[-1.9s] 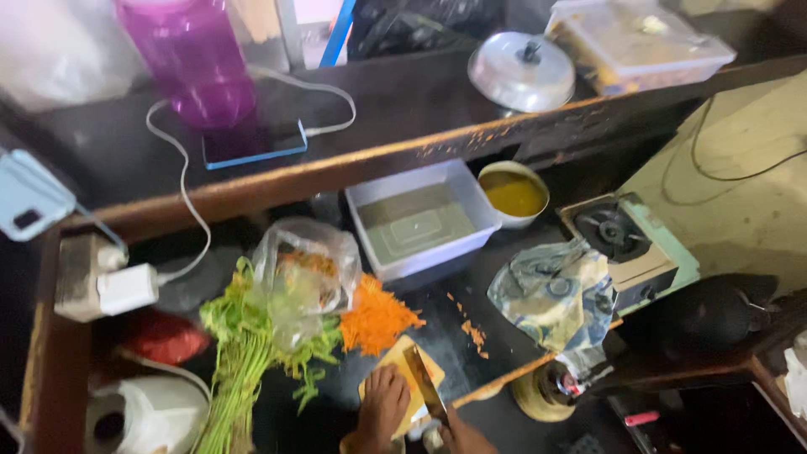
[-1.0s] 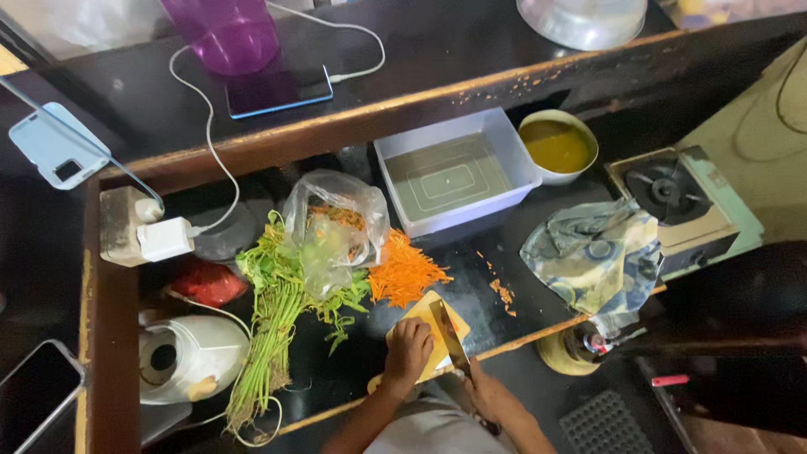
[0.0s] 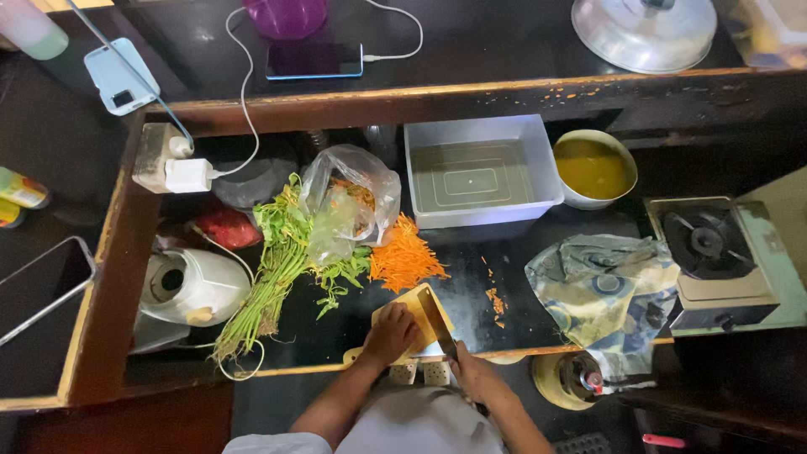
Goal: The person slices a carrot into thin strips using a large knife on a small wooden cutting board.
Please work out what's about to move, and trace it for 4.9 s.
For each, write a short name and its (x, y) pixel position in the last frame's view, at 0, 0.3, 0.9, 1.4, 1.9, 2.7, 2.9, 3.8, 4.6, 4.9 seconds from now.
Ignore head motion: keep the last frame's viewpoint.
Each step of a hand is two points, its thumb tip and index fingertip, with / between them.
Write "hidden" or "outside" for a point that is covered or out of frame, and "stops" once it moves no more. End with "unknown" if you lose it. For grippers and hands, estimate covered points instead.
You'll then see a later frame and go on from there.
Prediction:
steel cleaver with black handle: (438, 324) (434, 316) (441, 311) (438, 308) (432, 307) (430, 311) (426, 310) (433, 306) (427, 311) (422, 312)
left hand: (415, 327)/(410, 319) (416, 330)/(413, 320) (419, 317)/(411, 306) (424, 316)/(414, 305) (425, 316)/(416, 302) (426, 323)/(421, 317) stops
right hand: (452, 361)/(457, 343) (445, 352)/(453, 347) (458, 347)/(465, 336) (460, 342)/(458, 327) (452, 339)/(454, 332) (447, 346)/(452, 338) (446, 345)/(455, 346) (452, 337)/(457, 334) (445, 347)/(450, 340) (442, 340)/(447, 346)

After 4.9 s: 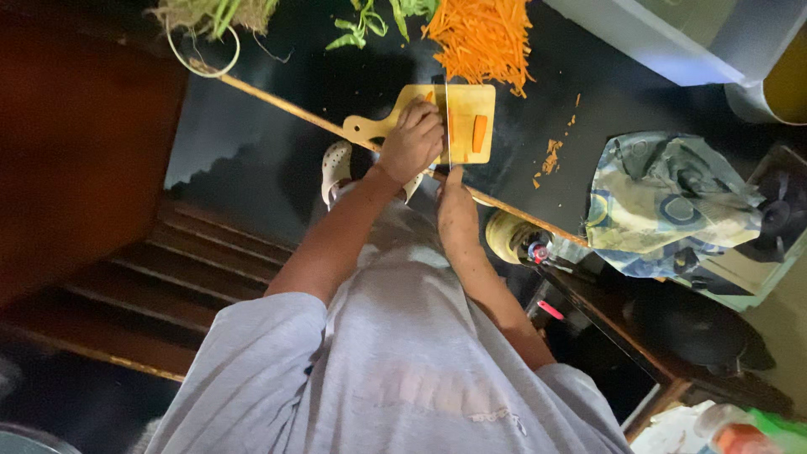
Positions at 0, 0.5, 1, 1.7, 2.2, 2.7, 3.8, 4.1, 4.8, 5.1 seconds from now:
steel cleaver with black handle: (448, 132) (465, 120) (451, 128) (460, 121) (447, 130) (452, 129) (479, 132) (475, 135) (458, 135) (465, 142)
bunch of carrot slices and strips: (445, 123) (442, 117) (442, 120) (445, 124) (437, 132) (439, 132) (447, 133) (436, 130) (421, 117) (421, 121)
left hand: (444, 141)/(441, 132) (444, 136)/(444, 124) (440, 138)/(441, 128) (439, 141)/(445, 121) (435, 140)/(437, 128) (440, 149)/(436, 130) (437, 141)/(444, 121) (434, 148)/(440, 123) (425, 160)/(434, 149) (419, 153)/(431, 137)
right hand: (450, 178)/(449, 187) (461, 170)/(470, 161) (445, 174)/(454, 170) (458, 167)/(465, 162) (447, 183)/(448, 181) (455, 178)/(464, 174) (467, 181)/(475, 183) (466, 180)/(473, 182) (452, 183)/(458, 178) (456, 189)/(461, 186)

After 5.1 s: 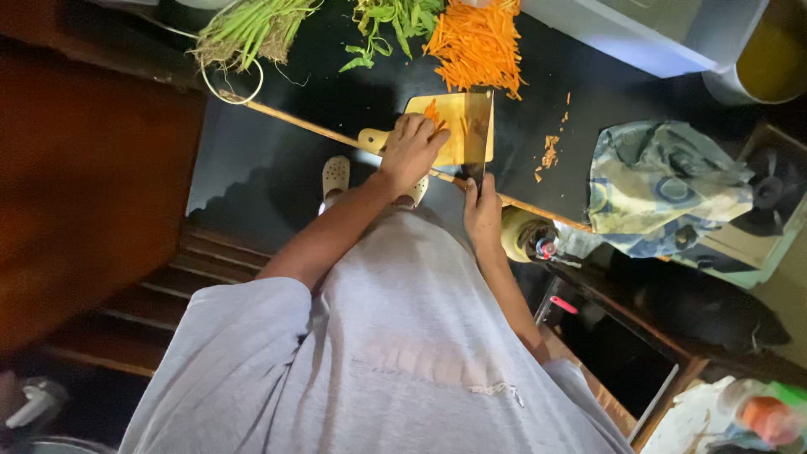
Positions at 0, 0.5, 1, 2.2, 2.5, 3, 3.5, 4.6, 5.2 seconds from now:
steel cleaver with black handle: (478, 135) (455, 134) (460, 142) (472, 141) (476, 147) (461, 151) (467, 147) (459, 138) (458, 138)
bunch of carrot slices and strips: (435, 117) (433, 120) (430, 116) (423, 111) (449, 126) (448, 130) (450, 136) (448, 130) (449, 128)
left hand: (435, 148)/(445, 132) (414, 156)/(427, 148) (422, 156)/(433, 143) (421, 141)/(432, 123) (447, 141)/(447, 130) (437, 146)/(450, 135) (441, 147)/(456, 128) (442, 144)/(444, 132) (443, 144)/(446, 133)
right hand: (471, 180)/(475, 177) (441, 176)/(446, 168) (441, 185)/(439, 184) (446, 184)/(445, 184) (453, 189)/(452, 189) (445, 192)/(446, 194) (449, 190)/(448, 191) (449, 184)/(456, 190) (446, 187)/(464, 176)

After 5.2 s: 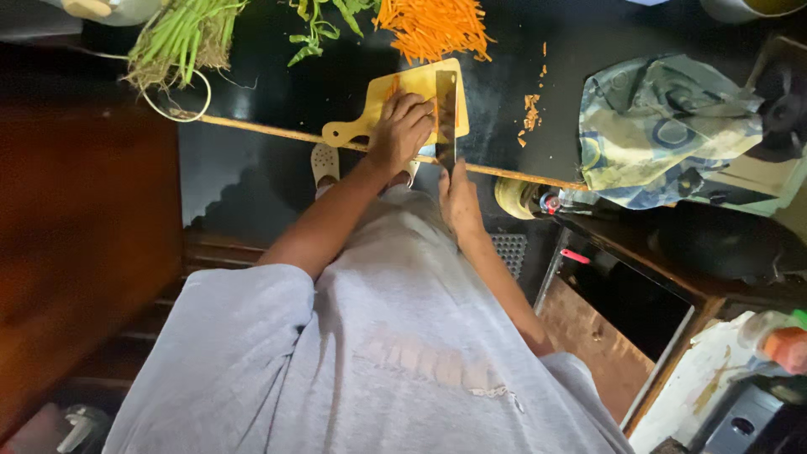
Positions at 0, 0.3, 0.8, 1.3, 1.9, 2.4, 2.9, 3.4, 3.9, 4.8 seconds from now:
steel cleaver with black handle: (446, 120) (427, 115) (446, 113) (444, 118) (439, 119) (428, 106) (446, 107) (434, 114) (425, 109) (434, 111)
right hand: (443, 173)/(460, 157) (434, 170)/(443, 154) (444, 155)/(451, 153) (444, 168)/(452, 166) (443, 170)/(449, 169) (437, 158)/(448, 138) (450, 156)/(457, 152) (437, 167)/(445, 157) (433, 162)/(442, 154) (436, 160)/(444, 157)

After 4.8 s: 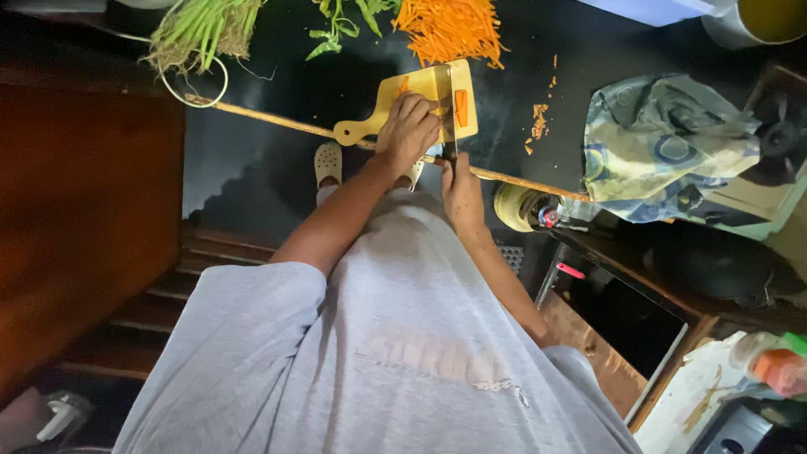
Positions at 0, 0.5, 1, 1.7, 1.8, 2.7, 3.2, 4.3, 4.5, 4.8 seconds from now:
steel cleaver with black handle: (448, 113) (435, 106) (456, 93) (479, 115) (478, 116) (443, 123) (462, 113) (488, 142) (489, 139) (536, 132)
small wooden cutting board: (425, 103) (425, 103) (425, 103) (425, 103) (425, 103) (425, 103) (428, 116) (428, 104) (433, 108) (440, 124)
bunch of carrot slices and strips: (439, 108) (446, 106) (439, 111) (425, 93) (423, 97) (421, 103) stops
left hand: (436, 130)/(435, 123) (436, 131)/(433, 124) (438, 129)/(434, 122) (433, 127)/(433, 103) (436, 125)/(437, 112) (425, 117)/(433, 113) (408, 105)/(405, 112) (399, 123)/(395, 86) (390, 134)/(370, 97) (396, 148)/(384, 113)
right hand: (446, 162)/(454, 160) (439, 165)/(448, 154) (452, 145)/(456, 136) (471, 167)/(470, 166) (471, 169)/(472, 163) (452, 171)/(447, 174) (450, 163)/(446, 165) (466, 190)/(464, 196) (477, 186)/(476, 190) (524, 179)/(521, 182)

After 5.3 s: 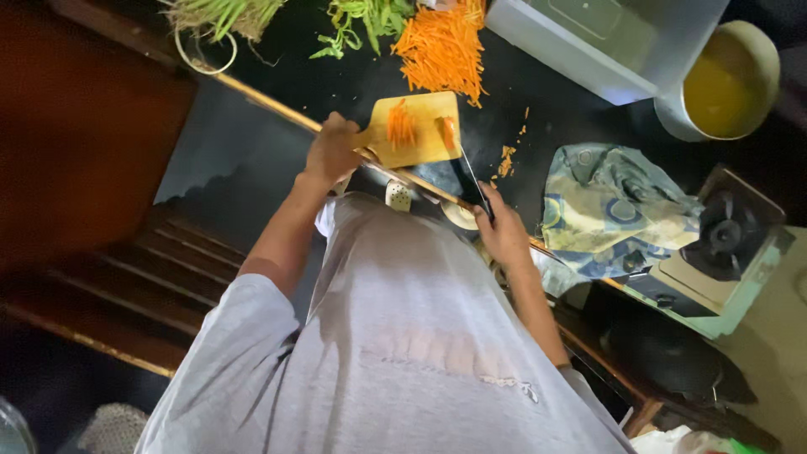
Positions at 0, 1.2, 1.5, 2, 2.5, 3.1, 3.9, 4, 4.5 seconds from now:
steel cleaver with black handle: (462, 161) (476, 147) (476, 100) (496, 130) (538, 138) (520, 147) (497, 144) (500, 137) (505, 116)
small wooden cutting board: (415, 129) (470, 93) (482, 95) (477, 114) (423, 130) (410, 122) (401, 111) (400, 104) (397, 101)
bunch of carrot slices and strips: (401, 125) (455, 92) (453, 64) (454, 45) stops
rectangular carrot piece: (448, 134) (508, 88) (515, 85) (510, 109) (456, 138) (436, 145) (434, 127) (431, 120) hidden
left hand: (350, 148)/(352, 134) (416, 122)/(409, 114) (425, 128)/(419, 122) (417, 147)/(424, 140) (364, 144)/(365, 130) (349, 124)/(354, 108) (352, 122)/(351, 100) (351, 121)/(345, 94) (422, 123)/(431, 111)
right hand: (477, 206)/(485, 186) (481, 201)/(484, 188) (478, 147)/(482, 135) (521, 186)/(518, 156) (558, 191)/(555, 166) (531, 191)/(528, 167) (497, 181)/(494, 161) (501, 183)/(500, 164) (506, 167)/(506, 144)

